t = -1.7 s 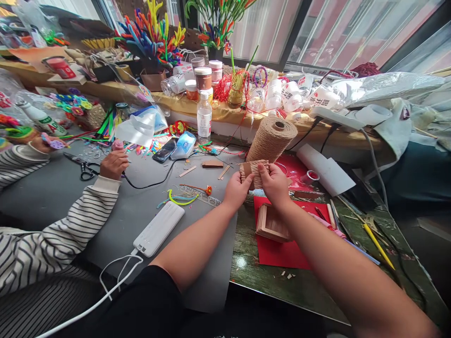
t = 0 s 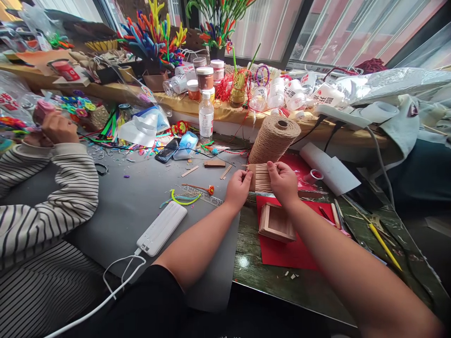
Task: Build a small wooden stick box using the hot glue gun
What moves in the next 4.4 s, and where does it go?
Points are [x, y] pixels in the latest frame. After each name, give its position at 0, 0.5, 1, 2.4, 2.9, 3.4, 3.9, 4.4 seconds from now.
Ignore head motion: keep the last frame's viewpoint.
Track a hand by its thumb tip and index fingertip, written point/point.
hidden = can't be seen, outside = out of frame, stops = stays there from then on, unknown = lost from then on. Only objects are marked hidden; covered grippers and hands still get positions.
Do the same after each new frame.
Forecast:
bundle of wooden craft sticks: [260, 177] [273, 174] [267, 183] [280, 192] stops
brown cardboard sleeve: [252, 176] [239, 171] [231, 166] [246, 173] [244, 177] [246, 170] [220, 164] [290, 182]
left hand: [252, 172]/[250, 179] [239, 166]/[238, 173] [229, 162]/[230, 167] [241, 165]/[240, 169] [248, 168]/[242, 165] [256, 173]/[256, 173] [224, 165]/[219, 151] [265, 204]/[269, 193]
right hand: [268, 163]/[266, 172] [281, 159]/[279, 168] [261, 166]/[263, 176] [259, 188]/[258, 185] [262, 182]/[261, 182] [276, 181]/[274, 180] [261, 186]/[258, 183] [291, 273]/[287, 270]

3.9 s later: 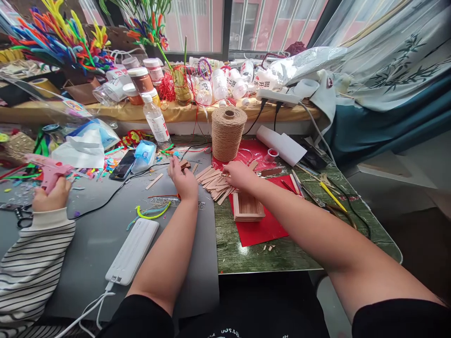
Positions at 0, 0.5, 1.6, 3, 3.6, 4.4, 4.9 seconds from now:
small wooden stick box: [247, 207] [247, 207] [247, 207] [250, 204] [252, 197] stops
pink hot glue gun with red label: hidden [298, 198] [301, 198] [304, 197] [305, 196] [310, 198] [280, 188]
brown cardboard sleeve: [185, 166] [252, 166] stops
single wooden craft stick: hidden hidden [229, 183] [242, 201] [245, 196] [244, 196] [238, 193]
left hand: [185, 167]/[177, 154] [233, 193]/[235, 181] [236, 177]/[232, 175] [242, 219]/[249, 185] [245, 209]/[248, 182] [250, 213]/[247, 180] [241, 208]/[242, 180]
right hand: [227, 177]/[224, 175] [256, 250]/[251, 249] [291, 204]/[288, 194] [294, 202]/[291, 192] [296, 202]/[293, 194] [299, 203]/[293, 199] [268, 195]/[264, 193]

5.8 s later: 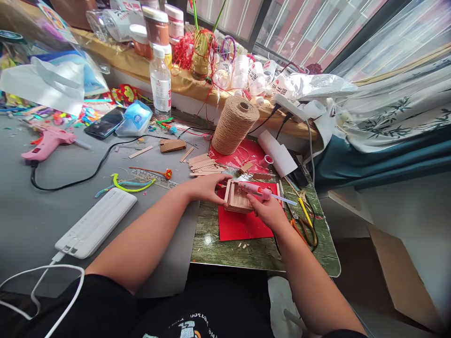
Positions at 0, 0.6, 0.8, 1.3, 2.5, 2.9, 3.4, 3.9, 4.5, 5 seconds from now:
pink hot glue gun with red label: [260, 192] [260, 192] [260, 193] [266, 208] [262, 210] [262, 210] [262, 210] [275, 204] stops
left hand: [226, 206]/[237, 179] [226, 206]/[236, 178] [226, 206]/[236, 178] [226, 205]/[237, 178] [227, 206]/[237, 178] [234, 209]/[242, 180] stops
right hand: [247, 195]/[251, 206] [247, 196]/[251, 206] [246, 197]/[251, 208] [254, 215]/[248, 207] [255, 218]/[249, 215] [255, 218]/[247, 212] [256, 218]/[247, 208] [267, 209]/[263, 208] stops

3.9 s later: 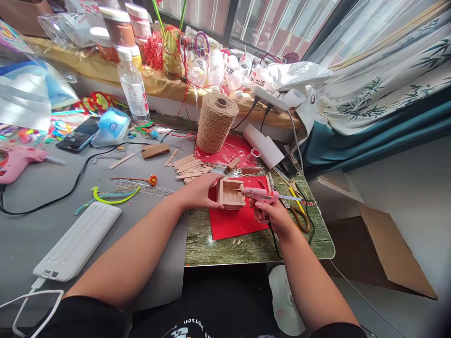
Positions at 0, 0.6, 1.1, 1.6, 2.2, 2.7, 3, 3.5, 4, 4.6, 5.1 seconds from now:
pink hot glue gun with red label: [262, 197] [261, 197] [260, 197] [260, 197] [260, 196] [258, 197] [258, 196] [260, 197] [268, 195] [270, 193] [273, 191]
single wooden craft stick: hidden hidden hidden hidden hidden hidden hidden hidden hidden [210, 171] [231, 192]
left hand: [223, 208]/[228, 177] [223, 208]/[227, 177] [223, 208]/[227, 177] [223, 206]/[227, 180] [222, 206]/[227, 179] [222, 210]/[225, 175] [221, 207]/[226, 179] [220, 208]/[226, 178] [198, 174]/[198, 176] [216, 172]/[217, 171] [234, 201]/[235, 182]
right hand: [255, 203]/[251, 203] [253, 202]/[251, 202] [253, 203]/[250, 203] [253, 203]/[250, 202] [253, 203]/[249, 201] [253, 204]/[250, 204] [252, 203]/[250, 203] [255, 203]/[251, 202] [264, 200]/[261, 201] [267, 196]/[263, 193] [269, 194]/[264, 191]

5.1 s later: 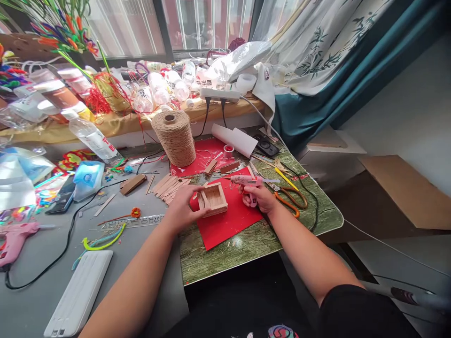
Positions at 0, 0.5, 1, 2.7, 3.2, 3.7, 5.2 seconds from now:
pink hot glue gun with red label: [247, 184] [248, 184] [247, 180] hidden hidden [244, 184] [244, 195]
single wooden craft stick: [204, 200] [207, 199] [218, 195] [218, 194] [219, 194] [219, 193] hidden
left hand: [209, 208]/[205, 190] [212, 211]/[210, 186] [223, 208]/[220, 177] [224, 206]/[217, 181] stops

